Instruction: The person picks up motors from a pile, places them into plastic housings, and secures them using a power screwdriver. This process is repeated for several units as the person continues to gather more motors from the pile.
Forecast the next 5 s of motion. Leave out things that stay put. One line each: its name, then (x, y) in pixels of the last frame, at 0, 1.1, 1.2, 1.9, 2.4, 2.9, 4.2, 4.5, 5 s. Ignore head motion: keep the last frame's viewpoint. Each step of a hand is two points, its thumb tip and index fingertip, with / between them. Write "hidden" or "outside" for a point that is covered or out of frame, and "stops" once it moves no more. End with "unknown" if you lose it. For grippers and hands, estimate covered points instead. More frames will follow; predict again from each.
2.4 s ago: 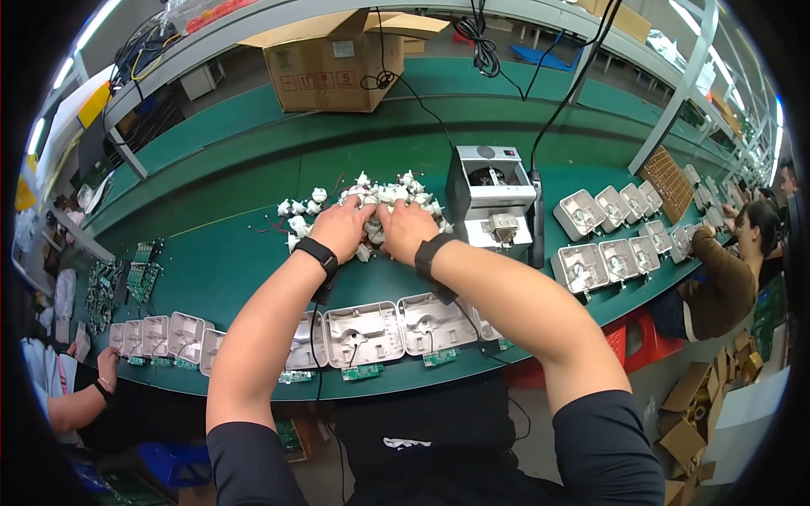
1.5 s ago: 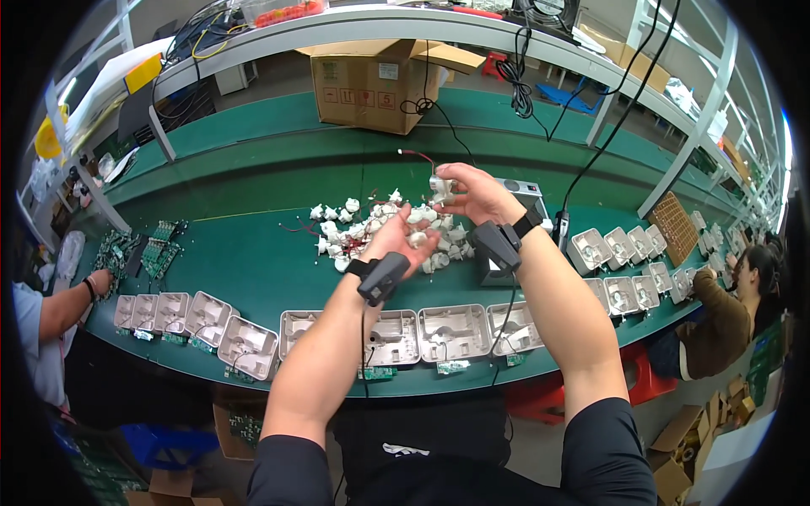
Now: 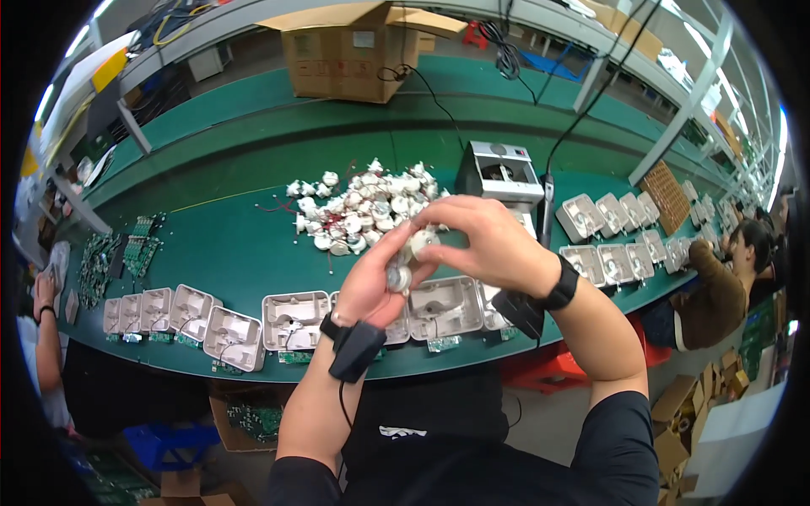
small white geared motor with wires: (421, 243) (466, 364) (463, 359) (507, 363) (503, 366) (508, 308) (499, 299) stops
small white geared motor with wires: hidden (442, 360) (439, 355) (440, 357) (426, 361) (412, 366) (435, 373) (437, 352) (424, 374)
small white geared motor with wires: hidden hidden hidden hidden hidden hidden (402, 369) (361, 370) (392, 373)
left hand: (400, 225)/(419, 221) (463, 379)/(466, 351) (461, 370)/(466, 348) (452, 358)/(466, 356) (470, 342)/(480, 359) (404, 378)/(421, 354) (414, 367)/(429, 352) (382, 367)/(394, 354) (407, 368)/(423, 362)
right hand: (430, 251)/(424, 221) (480, 365)/(490, 360) (476, 362)/(486, 353) (509, 381)/(511, 342) (511, 365)/(490, 352) (520, 312)/(521, 297) (440, 394)/(432, 358) (438, 372)/(443, 343) (421, 393)/(419, 359)

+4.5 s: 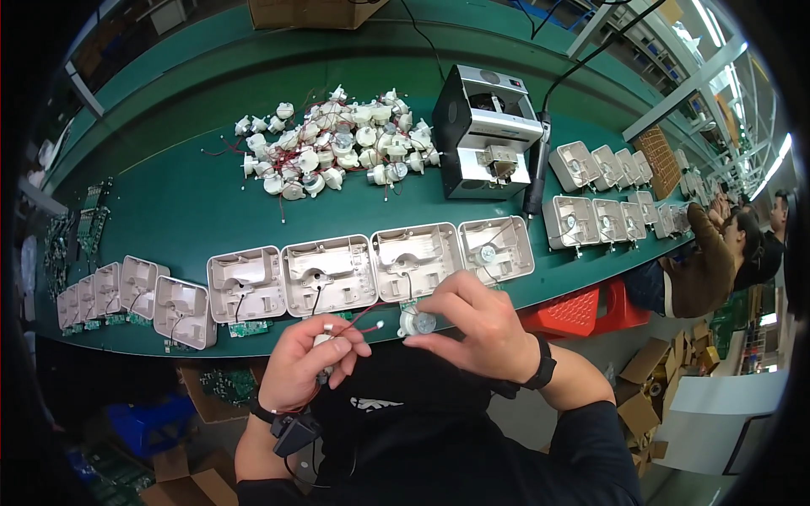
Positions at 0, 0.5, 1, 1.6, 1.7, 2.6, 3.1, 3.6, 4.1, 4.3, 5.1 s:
small white geared motor with wires: (416, 323) (402, 352) (416, 343) (421, 263) (427, 262) (408, 270) stops
small white geared motor with wires: (324, 343) (361, 346) (322, 350) (367, 350) (367, 349) (368, 336) (332, 338) (305, 358) (313, 284) stops
small white geared motor with wires: hidden hidden hidden hidden hidden hidden (310, 379) (305, 378) (275, 401) (276, 398) (282, 398)
left hand: (349, 339)/(363, 321) (379, 341)/(398, 330) (343, 348)/(352, 350) (386, 356)/(390, 309) (404, 344)/(409, 294) (386, 344)/(378, 302) (326, 337)/(344, 311) (284, 320)/(331, 330) (255, 362)/(279, 360) (274, 390)/(281, 369) (312, 401)/(306, 369)
right hand: (417, 344)/(422, 310) (397, 373)/(393, 332) (419, 358)/(416, 333) (426, 275)/(425, 254) (430, 273)/(430, 251) (426, 277)/(416, 264) (380, 320)/(357, 306) (334, 377)/(307, 358) (335, 288)/(321, 275) (332, 287)/(328, 279) (314, 362)/(309, 354)

